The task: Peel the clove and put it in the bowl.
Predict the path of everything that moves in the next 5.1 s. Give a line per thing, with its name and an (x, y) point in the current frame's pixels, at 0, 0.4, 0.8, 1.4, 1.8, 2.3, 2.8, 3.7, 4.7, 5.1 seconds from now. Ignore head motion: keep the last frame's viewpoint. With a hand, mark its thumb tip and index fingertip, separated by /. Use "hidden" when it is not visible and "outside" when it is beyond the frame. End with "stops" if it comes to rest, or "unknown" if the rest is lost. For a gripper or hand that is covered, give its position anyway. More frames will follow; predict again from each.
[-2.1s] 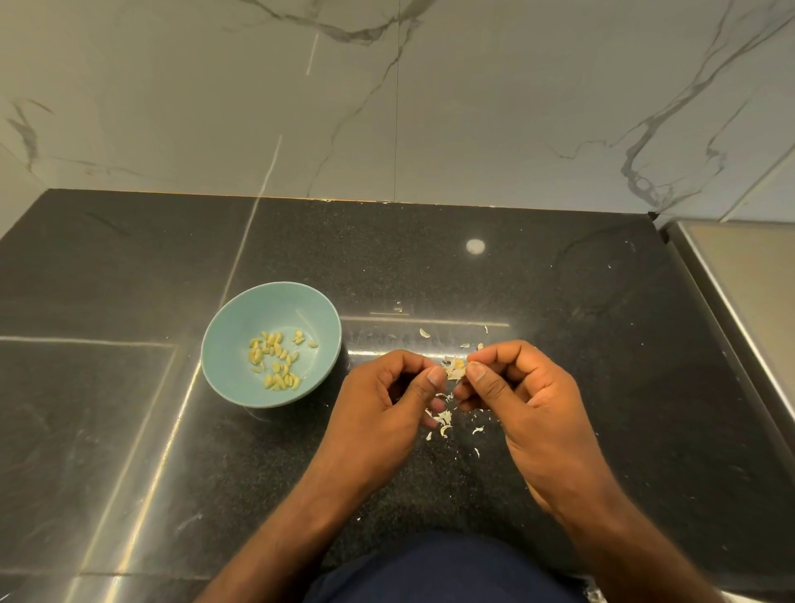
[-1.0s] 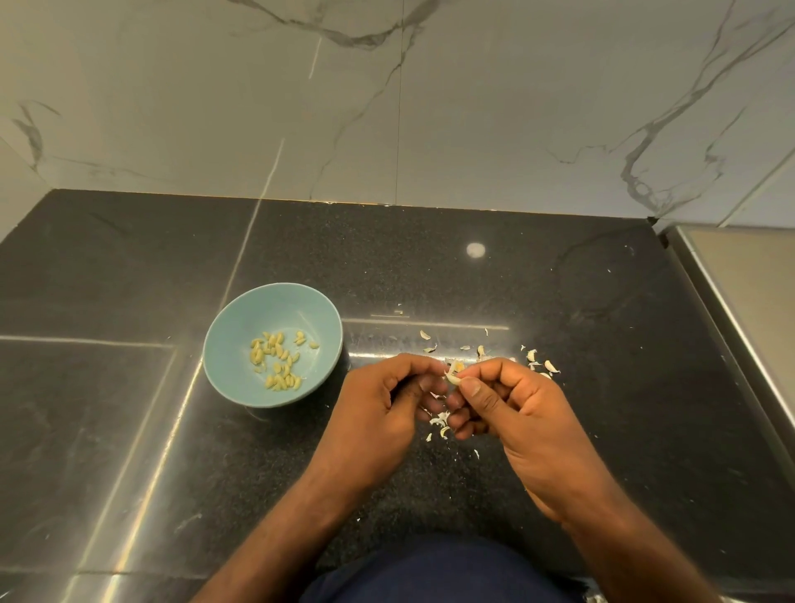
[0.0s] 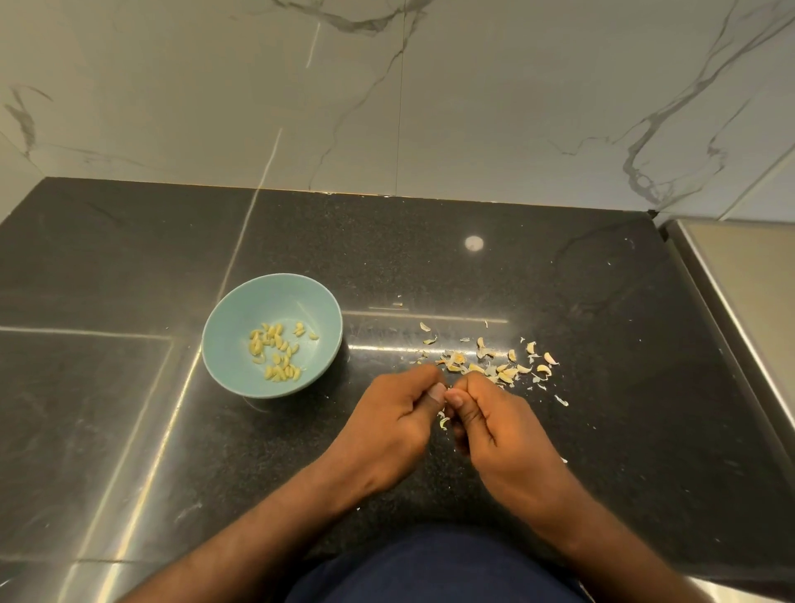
small garlic clove: (447, 392) (446, 389) (440, 368) (454, 374) (462, 366) (447, 369) (444, 375) (447, 375) (449, 377) (441, 376)
left hand: (445, 383)/(439, 410) (431, 377)/(439, 409) (432, 371)/(436, 380) (455, 387)/(455, 394) (458, 362)/(455, 403) (435, 355)/(441, 397) (435, 351)/(441, 393) (435, 354)/(444, 395) (412, 376)/(419, 377) (437, 379)/(447, 394)
right hand: (447, 387)/(448, 418) (446, 389)/(448, 404) (449, 391)/(450, 377) (460, 368)/(454, 408) (462, 357)/(461, 400) (452, 368)/(445, 384) (446, 381)/(442, 372) (450, 384)/(443, 371) (453, 375)/(451, 353) (446, 377)/(447, 351)

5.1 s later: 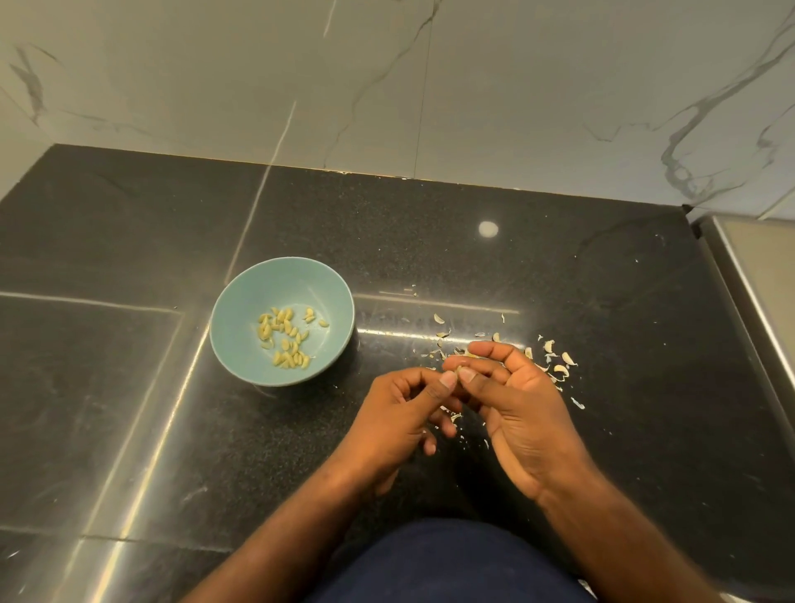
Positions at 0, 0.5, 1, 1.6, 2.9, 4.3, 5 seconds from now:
small garlic clove: (457, 375) (441, 381) (441, 380) (446, 380) (446, 374) (465, 368) (483, 367)
left hand: (452, 379)/(462, 394) (438, 385)/(443, 390) (437, 380)/(443, 382) (441, 375)/(445, 384) (442, 369)/(451, 387) (463, 368)/(457, 397) (481, 351)/(475, 397)
right hand: (463, 379)/(465, 349) (440, 377)/(435, 357) (448, 385)/(442, 370) (449, 382)/(449, 359) (453, 377)/(449, 384) (470, 362)/(464, 404) (490, 368)/(482, 387)

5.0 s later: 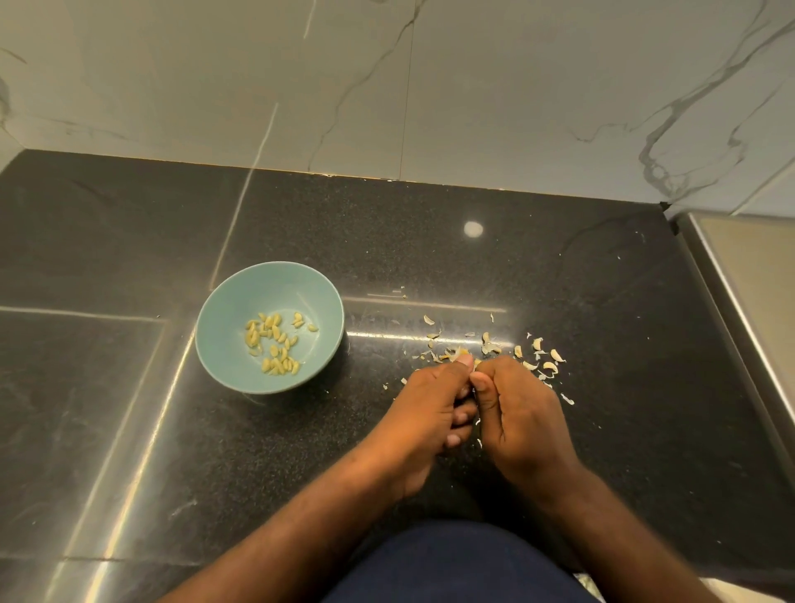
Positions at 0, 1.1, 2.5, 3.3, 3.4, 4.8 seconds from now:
small garlic clove: (475, 367) (456, 358) (310, 346) stops
left hand: (472, 351)/(468, 397) (416, 374)/(421, 375) (369, 367)/(372, 369) (365, 358)/(371, 352) (367, 359)/(371, 353) (478, 386)/(483, 389)
right hand: (482, 367)/(474, 386) (462, 354)/(450, 359) (310, 336)/(286, 336) (332, 334)/(328, 348) (346, 317)/(338, 330) (566, 430)/(568, 421)

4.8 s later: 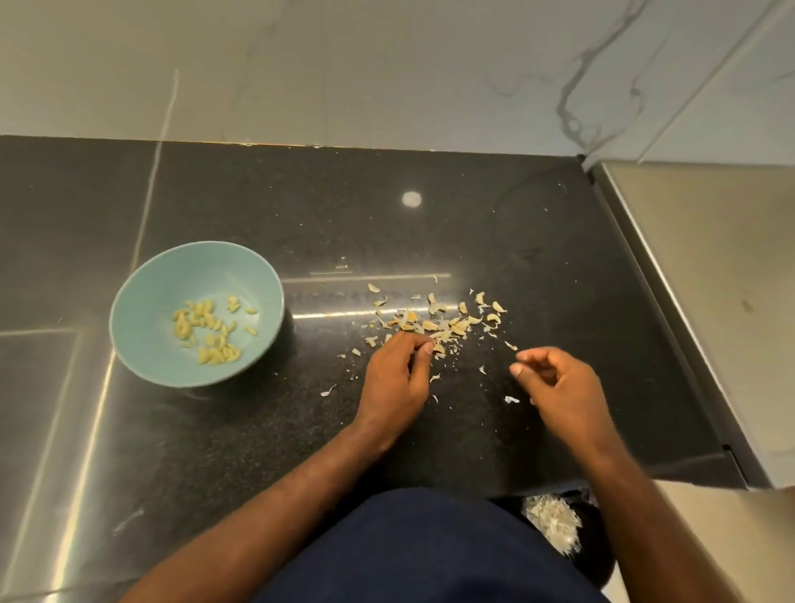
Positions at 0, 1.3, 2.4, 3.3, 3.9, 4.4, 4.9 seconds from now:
small garlic clove: hidden (434, 325) (453, 326) (422, 374) (404, 389) (414, 352) (433, 331)
left hand: (428, 345)/(433, 348) (394, 361)/(390, 354) (408, 321)/(405, 320) (394, 380)/(390, 359) (391, 393)/(395, 386) (416, 357)/(416, 347) (427, 331)/(430, 333)
right hand: (512, 374)/(514, 365) (445, 320)/(439, 323) (454, 327)/(454, 321) (425, 373)/(423, 366) (422, 370)/(416, 369) (419, 354)/(416, 351) (438, 331)/(429, 332)

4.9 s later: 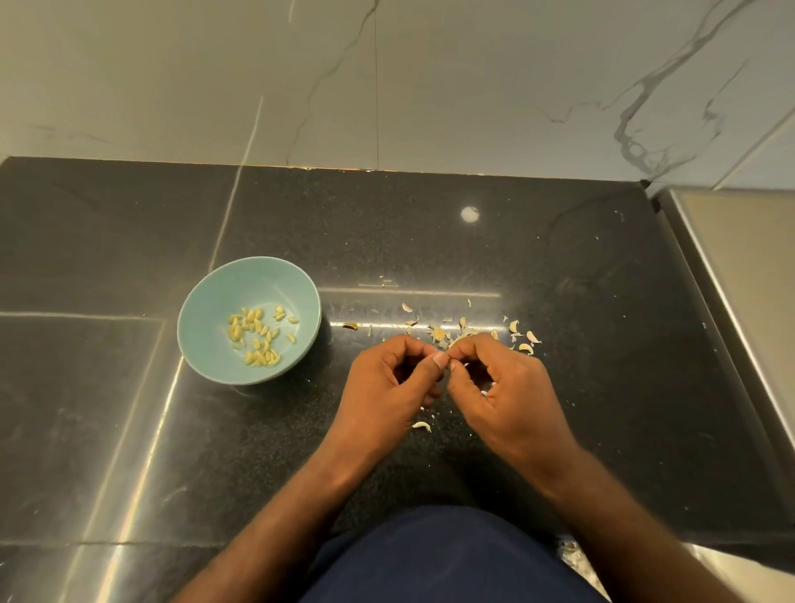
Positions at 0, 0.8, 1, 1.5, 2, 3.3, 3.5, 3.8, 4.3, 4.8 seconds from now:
small garlic clove: (448, 359) (459, 353) (454, 352) (446, 352) (437, 331) (456, 341) (456, 346) (441, 337) (427, 353) (455, 339)
left hand: (443, 358)/(446, 360) (458, 344)/(459, 353) (451, 343)/(452, 352) (435, 341)/(440, 360) (431, 326)/(443, 347) (444, 338)/(452, 343) (456, 346)/(451, 362) (438, 326)/(437, 366) (425, 333)/(429, 368) (436, 320)/(435, 357)
right hand: (452, 360)/(445, 360) (460, 344)/(462, 350) (451, 343)/(453, 352) (451, 352)/(445, 355) (489, 314)/(485, 340) (466, 338)/(450, 360) (456, 344)/(443, 374) (441, 335)/(436, 370) (435, 355)/(431, 357) (457, 334)/(457, 369)

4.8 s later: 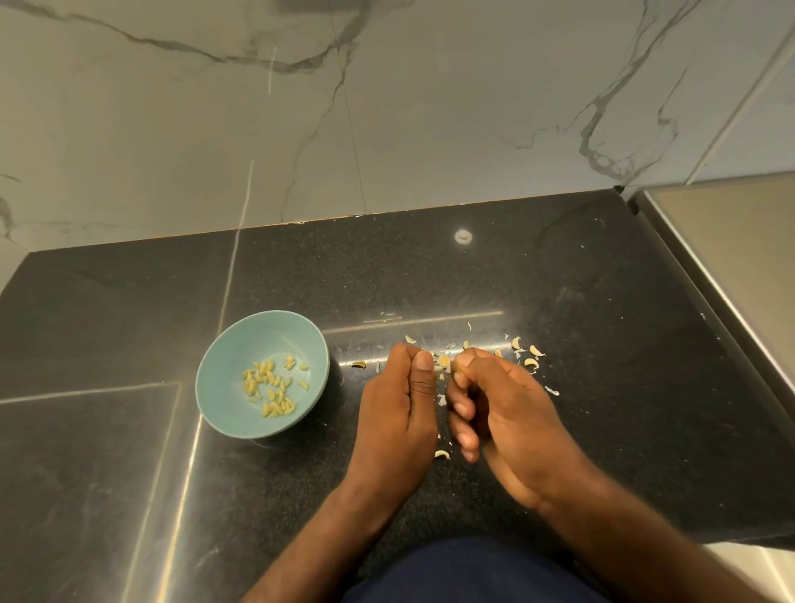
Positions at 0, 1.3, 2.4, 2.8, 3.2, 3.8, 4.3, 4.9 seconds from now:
small garlic clove: (455, 366) (447, 369) (436, 385) (436, 385) (439, 377) (450, 375) (471, 377) (491, 381)
left hand: (433, 351)/(438, 385) (441, 367)/(449, 379) (431, 366)/(439, 405) (430, 381)/(434, 408) (430, 364)/(438, 400) (436, 365)/(450, 386) (467, 378)/(470, 385) (483, 383)/(487, 385)
right hand: (457, 360)/(460, 394) (451, 373)/(447, 377) (441, 385)/(442, 406) (446, 387)/(436, 387) (450, 383)/(449, 385) (461, 386)/(451, 373) (471, 381)/(467, 382) (491, 385)/(491, 390)

